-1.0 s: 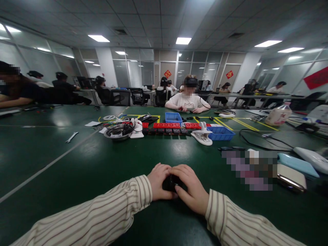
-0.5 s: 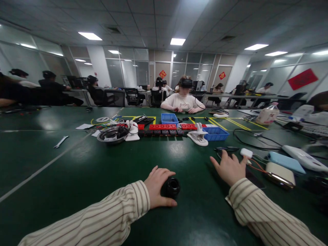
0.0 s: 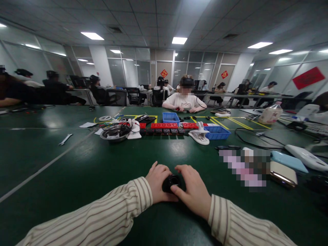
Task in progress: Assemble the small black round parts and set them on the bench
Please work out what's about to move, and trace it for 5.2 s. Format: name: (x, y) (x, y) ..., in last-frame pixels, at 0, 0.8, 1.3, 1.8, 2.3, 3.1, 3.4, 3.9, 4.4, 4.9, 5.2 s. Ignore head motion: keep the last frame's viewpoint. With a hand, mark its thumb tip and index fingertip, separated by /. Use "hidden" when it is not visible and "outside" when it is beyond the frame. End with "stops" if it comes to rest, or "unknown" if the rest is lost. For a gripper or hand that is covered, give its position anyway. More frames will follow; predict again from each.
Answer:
black ring nut: (174, 182) (176, 185) (175, 193) (176, 186) (176, 187) (176, 186) (173, 192) (176, 187) (176, 188) (175, 193) (177, 186)
left hand: (177, 202)/(172, 178) (177, 206)/(178, 175) (177, 205)/(178, 184) (177, 203)/(174, 182) (178, 206)/(178, 176) (178, 206)/(175, 183) (176, 207)/(178, 185) (178, 205)/(175, 182) (177, 206)/(178, 178) (176, 205)/(177, 186) (179, 205)/(177, 176)
right hand: (172, 183)/(175, 171) (171, 193)/(172, 177) (178, 197)/(170, 190) (169, 192)/(172, 184) (170, 194)/(171, 177) (170, 192)/(173, 183) (178, 195)/(167, 190) (169, 193)/(171, 182) (174, 196)/(169, 178) (178, 196)/(166, 190) (172, 196)/(170, 178)

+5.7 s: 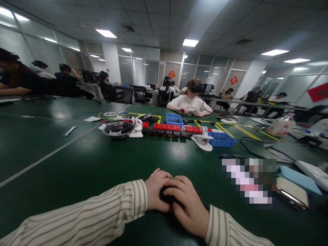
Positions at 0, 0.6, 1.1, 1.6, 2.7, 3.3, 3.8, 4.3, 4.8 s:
black ring nut: (171, 199) (174, 196) (173, 193) (176, 193) (174, 196) (175, 195) (169, 199) (176, 196) (169, 193)
left hand: (171, 211)/(176, 187) (172, 211)/(174, 192) (175, 213)/(173, 189) (174, 215)/(173, 188) (171, 209)/(173, 189) (176, 216)/(176, 185) (170, 216)/(177, 200) (175, 217)/(176, 190) (173, 219)/(178, 192)
right hand: (175, 203)/(163, 195) (175, 200)/(169, 193) (167, 196)/(170, 188) (169, 198)/(174, 183) (168, 199)/(170, 189) (169, 200)/(170, 187) (177, 209)/(166, 212) (170, 197)/(171, 191) (178, 207)/(167, 212)

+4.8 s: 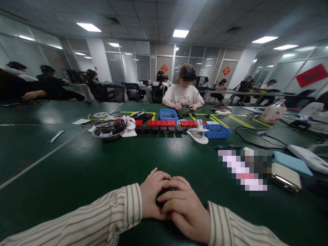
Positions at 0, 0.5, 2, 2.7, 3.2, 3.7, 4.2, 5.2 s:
black ring nut: (165, 192) (172, 197) (171, 203) (169, 204) (171, 197) (169, 206) (172, 196) (171, 197)
left hand: (170, 218)/(175, 189) (169, 217)/(171, 192) (169, 221)/(176, 187) (169, 219)/(173, 193) (170, 216)/(170, 192) (171, 219)/(175, 191) (168, 215)/(169, 192) (169, 214)/(169, 194)
right hand: (173, 207)/(162, 214) (164, 202)/(166, 194) (171, 213)/(159, 196) (171, 211)/(159, 203) (164, 205)/(165, 194) (176, 213)/(159, 205) (167, 203)/(166, 193) (169, 203)/(164, 195)

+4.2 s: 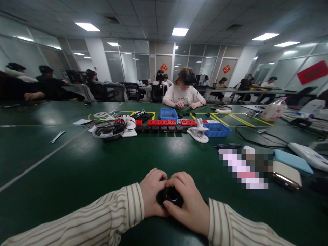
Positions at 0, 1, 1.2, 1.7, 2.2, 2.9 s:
black round threaded body: (163, 197) (161, 196) (159, 198) (164, 199) (167, 192) hidden
black ring nut: (172, 195) (172, 196) (168, 204) (172, 195) (178, 177) (176, 178)
left hand: (169, 214)/(170, 190) (170, 213)/(170, 193) (169, 214)/(170, 199) (173, 214)/(172, 187) (172, 212)/(173, 182) unknown
right hand: (168, 202)/(166, 192) (170, 202)/(165, 194) (174, 204)/(163, 208) (159, 210)/(167, 190) (178, 179)/(176, 167) (169, 181)/(172, 173)

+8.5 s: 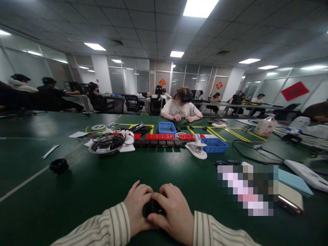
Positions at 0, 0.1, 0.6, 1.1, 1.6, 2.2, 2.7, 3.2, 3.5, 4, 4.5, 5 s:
black round threaded fitting with nut: (153, 209) (155, 208) (157, 211) (155, 216) (157, 216) (146, 216) (156, 216) (148, 221) (157, 221) (154, 218) (158, 216) (148, 220)
left hand: (156, 227)/(156, 202) (155, 224)/(159, 202) (157, 237)/(161, 192) (156, 229)/(158, 211) (161, 242)/(161, 190) (154, 235)/(157, 213) (161, 243)/(160, 200) (155, 235)/(160, 216) (160, 244)/(163, 198) (156, 229)/(157, 213) outside/(157, 205) (157, 236)/(155, 215)
right hand: (148, 218)/(151, 199) (151, 217)/(150, 199) (154, 223)/(149, 198) (159, 221)/(152, 216) (158, 232)/(152, 203) (161, 239)/(150, 245) (151, 225)/(153, 205) (161, 237)/(152, 239) (154, 240)/(149, 210) (158, 226)/(149, 219) (150, 224)/(155, 200) (159, 236)/(150, 240)

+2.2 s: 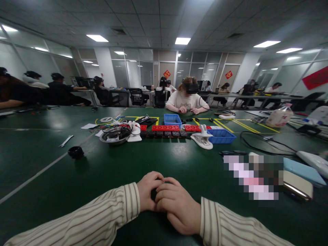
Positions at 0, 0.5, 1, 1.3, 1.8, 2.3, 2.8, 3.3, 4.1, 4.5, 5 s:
black round threaded fitting with nut: (155, 195) (164, 195) (156, 198) (164, 199) (161, 197) (165, 195) (156, 198) (165, 195) (165, 201) stops
left hand: (162, 211)/(164, 193) (168, 217)/(167, 182) (163, 211)/(167, 196) (168, 218)/(169, 181) (163, 207)/(164, 194) (171, 220)/(164, 187) (165, 212)/(163, 195) (172, 217)/(167, 184) (170, 220)/(171, 185) (166, 215)/(167, 194) (170, 221)/(169, 187)
right hand: (169, 212)/(159, 216) (159, 200)/(161, 185) (168, 211)/(161, 212) (163, 211)/(158, 188) (166, 202)/(158, 197) (159, 200)/(162, 182) (167, 210)/(159, 213) (157, 201)/(163, 185) (161, 212)/(158, 191) (164, 205)/(158, 202) (160, 212)/(158, 191)

